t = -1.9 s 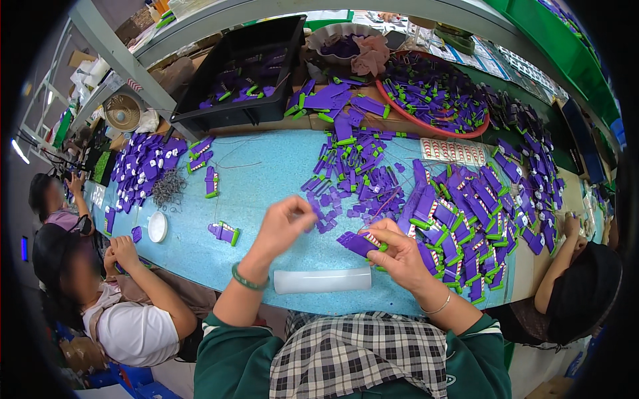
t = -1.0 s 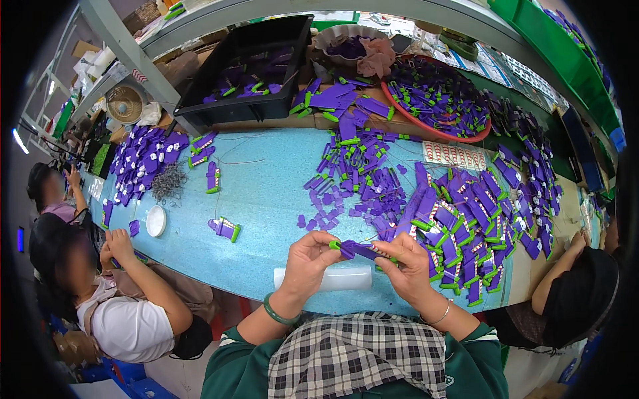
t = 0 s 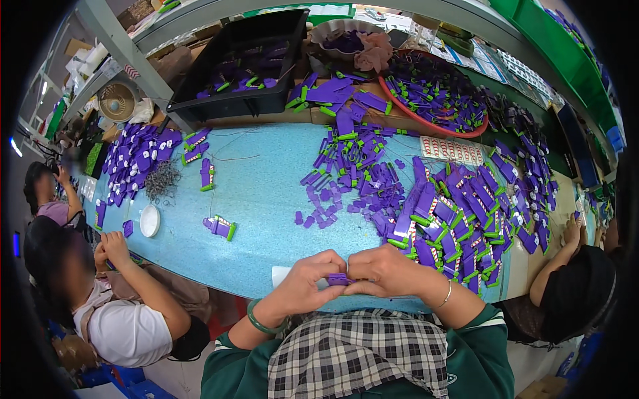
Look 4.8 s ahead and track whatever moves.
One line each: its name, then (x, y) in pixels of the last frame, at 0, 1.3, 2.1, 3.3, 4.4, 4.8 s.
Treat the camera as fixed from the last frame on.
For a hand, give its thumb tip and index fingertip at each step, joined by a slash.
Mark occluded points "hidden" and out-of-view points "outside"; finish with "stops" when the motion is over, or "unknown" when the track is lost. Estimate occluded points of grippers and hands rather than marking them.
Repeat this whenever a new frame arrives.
purple and green toy knife body: (338, 279) (343, 261) (348, 268) (442, 210) hidden hidden
heap of small purple plastic parts: (353, 178) (353, 178) (353, 178) (362, 177) (363, 157) (363, 146)
left hand: (341, 286)/(343, 282) (353, 265)/(348, 260) (354, 262)/(353, 270) (329, 235)/(323, 180) (378, 183)/(394, 151) (367, 194)/(383, 162)
right hand: (352, 288)/(358, 277) (355, 254)/(357, 244) (352, 253)/(357, 246) (426, 242)/(431, 223) (357, 292)/(349, 285) (359, 292)/(353, 285)

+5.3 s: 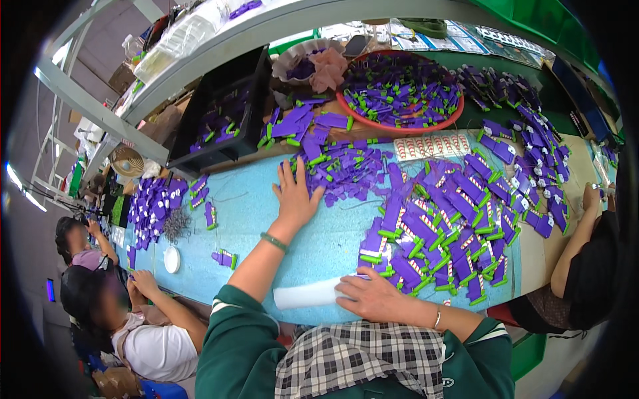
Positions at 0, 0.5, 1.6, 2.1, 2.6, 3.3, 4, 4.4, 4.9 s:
purple and green toy knife body: hidden hidden (259, 122) (307, 246) (310, 258) (313, 269) (318, 283) (300, 282) (301, 285)
blank white backing strip: (319, 292) (311, 311) hidden hidden hidden hidden hidden hidden hidden
strip of red and white stickers: (432, 147) (432, 147) (432, 147) (436, 145) (434, 148) (354, 278) (350, 280) (338, 286) (318, 290)
left hand: (320, 189)/(296, 159) (273, 205)/(266, 190) (264, 130)/(265, 123) (303, 243)/(316, 238) (314, 264)/(322, 252) (327, 273)/(333, 269) (332, 281)/(329, 279) (319, 281)/(317, 282) (315, 283)/(324, 284)
right hand: (352, 304)/(344, 297) (360, 297)/(350, 290) (463, 346)/(465, 339) (416, 165)/(408, 159) (422, 158)/(418, 155) (345, 291)/(331, 280) (337, 281)/(344, 275) (411, 284)/(419, 282) (325, 287)/(324, 280)

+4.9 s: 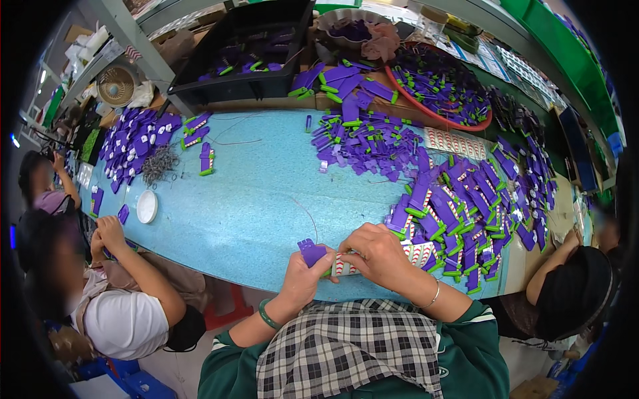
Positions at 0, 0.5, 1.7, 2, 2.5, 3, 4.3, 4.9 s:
purple and green toy knife body: (315, 255) (290, 239) (344, 236) (344, 237) (352, 249) (362, 267) (382, 247) (379, 234)
red and white teeth sticker: (339, 265) (347, 246) (359, 242) (358, 244) (367, 249) (357, 270) hidden (391, 232)
left hand: (332, 254)/(339, 256) (306, 240)/(307, 234) (346, 250)/(352, 226) (353, 258)/(356, 231) (357, 258)/(367, 247) (368, 257)/(373, 272) (366, 241)/(370, 236) (311, 147)/(306, 144)
right hand: (345, 259)/(347, 252) (353, 246)/(354, 240) (355, 251)/(363, 249) (356, 252)/(363, 251) (358, 256)/(367, 245) (368, 247)/(355, 241) (385, 245)/(389, 238) (384, 249)/(377, 227)

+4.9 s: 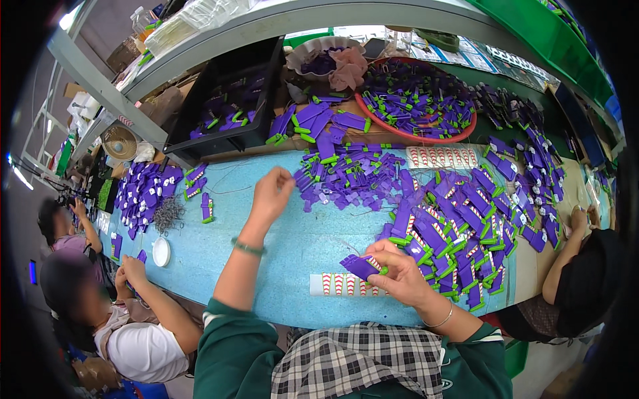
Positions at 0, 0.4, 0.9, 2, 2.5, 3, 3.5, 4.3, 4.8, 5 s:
purple and green toy knife body: (361, 266) (358, 261) (363, 275) (315, 271) (282, 261) (349, 275) (358, 275) (365, 279) (363, 282) (367, 290)
small green-tipped purple insert: (294, 178) (349, 275) (342, 271) hidden hidden hidden hidden hidden hidden hidden
red and white teeth sticker: (373, 263) (367, 258) hidden hidden (292, 262) hidden hidden hidden hidden (372, 296)
small purple plastic cap: hidden hidden hidden hidden (370, 204) (354, 268) hidden hidden hidden hidden
left hand: (297, 187)/(293, 184) (346, 282)/(349, 271) (339, 276)/(340, 266) (320, 276)/(320, 274) (280, 252)/(289, 248) (356, 276)/(357, 273) (363, 280)/(359, 279) (372, 281)/(371, 284) (370, 279)/(368, 280) (375, 282)/(381, 283)
right hand: (368, 280)/(358, 260) (361, 276)/(352, 268) (376, 283)/(366, 270) (370, 232)/(378, 226) (375, 210)/(373, 203) (358, 269)/(361, 266) (362, 267)/(370, 266) (364, 272)/(374, 269) (363, 270)/(373, 272) (372, 259)/(377, 272)

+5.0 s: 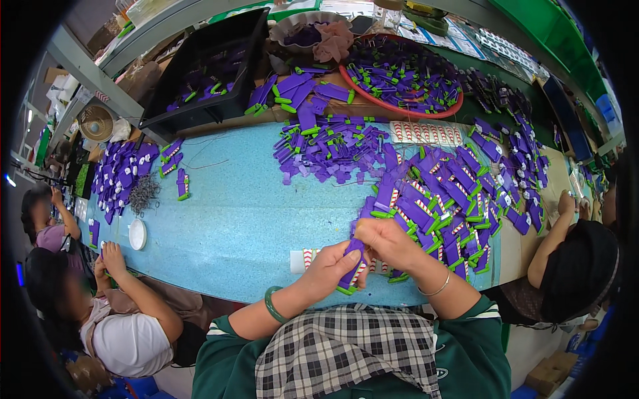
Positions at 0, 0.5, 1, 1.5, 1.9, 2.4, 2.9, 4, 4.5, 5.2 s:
purple and green toy knife body: (351, 265) (438, 204) hidden hidden hidden hidden hidden hidden hidden hidden
purple and green toy knife body: (308, 119) (308, 119) (301, 128) (276, 248) (282, 245) (292, 256) (309, 242) (315, 249) (329, 264) (319, 268)
red and white teeth sticker: (357, 272) (449, 207) hidden hidden hidden hidden hidden hidden hidden hidden
red and white teeth sticker: hidden hidden hidden hidden hidden (318, 254) (330, 246) (334, 254) (324, 265) (330, 268)
left hand: (359, 257)/(366, 259) (323, 165)/(316, 156) (306, 139)/(295, 123) (286, 253)/(289, 243) (292, 251)/(298, 242) (312, 263)/(311, 260) (313, 254)/(319, 230) (330, 264)/(333, 241) (328, 254)/(341, 276) (315, 269)/(317, 274)
right hand: (356, 232)/(362, 246) (437, 178)/(441, 177) (337, 268)/(337, 255) (323, 259)/(317, 246) (319, 256)/(316, 253) (324, 250)/(323, 238) (328, 256)/(332, 252) (332, 257)/(342, 257) (319, 273)/(322, 258) (327, 254)/(325, 255)

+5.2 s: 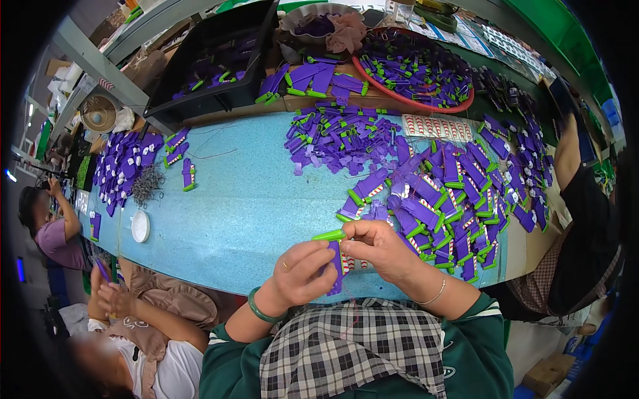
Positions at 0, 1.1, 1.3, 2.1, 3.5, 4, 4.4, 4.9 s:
purple and green toy knife body: (334, 261) (379, 210) (365, 222) (349, 241) (243, 224) (297, 233) (323, 246) (332, 252)
small green-tipped purple insert: hidden hidden (292, 135) (324, 237) hidden hidden hidden hidden
red and white teeth sticker: (344, 261) (394, 209) (377, 220) (353, 235) (252, 225) hidden hidden hidden
left hand: (328, 262)/(331, 268) (329, 185)/(327, 180) (296, 152)/(295, 147) (324, 247)/(325, 235) (242, 218)/(249, 214) (308, 228)/(309, 225) (332, 246)/(333, 243) (339, 250)/(345, 255)
right hand: (341, 247)/(339, 248) (379, 223)/(376, 212) (371, 233)/(365, 218) (363, 250)/(344, 231) (312, 190)/(308, 184) (324, 238)/(320, 232) (332, 239)/(329, 232) (333, 243)/(338, 235)

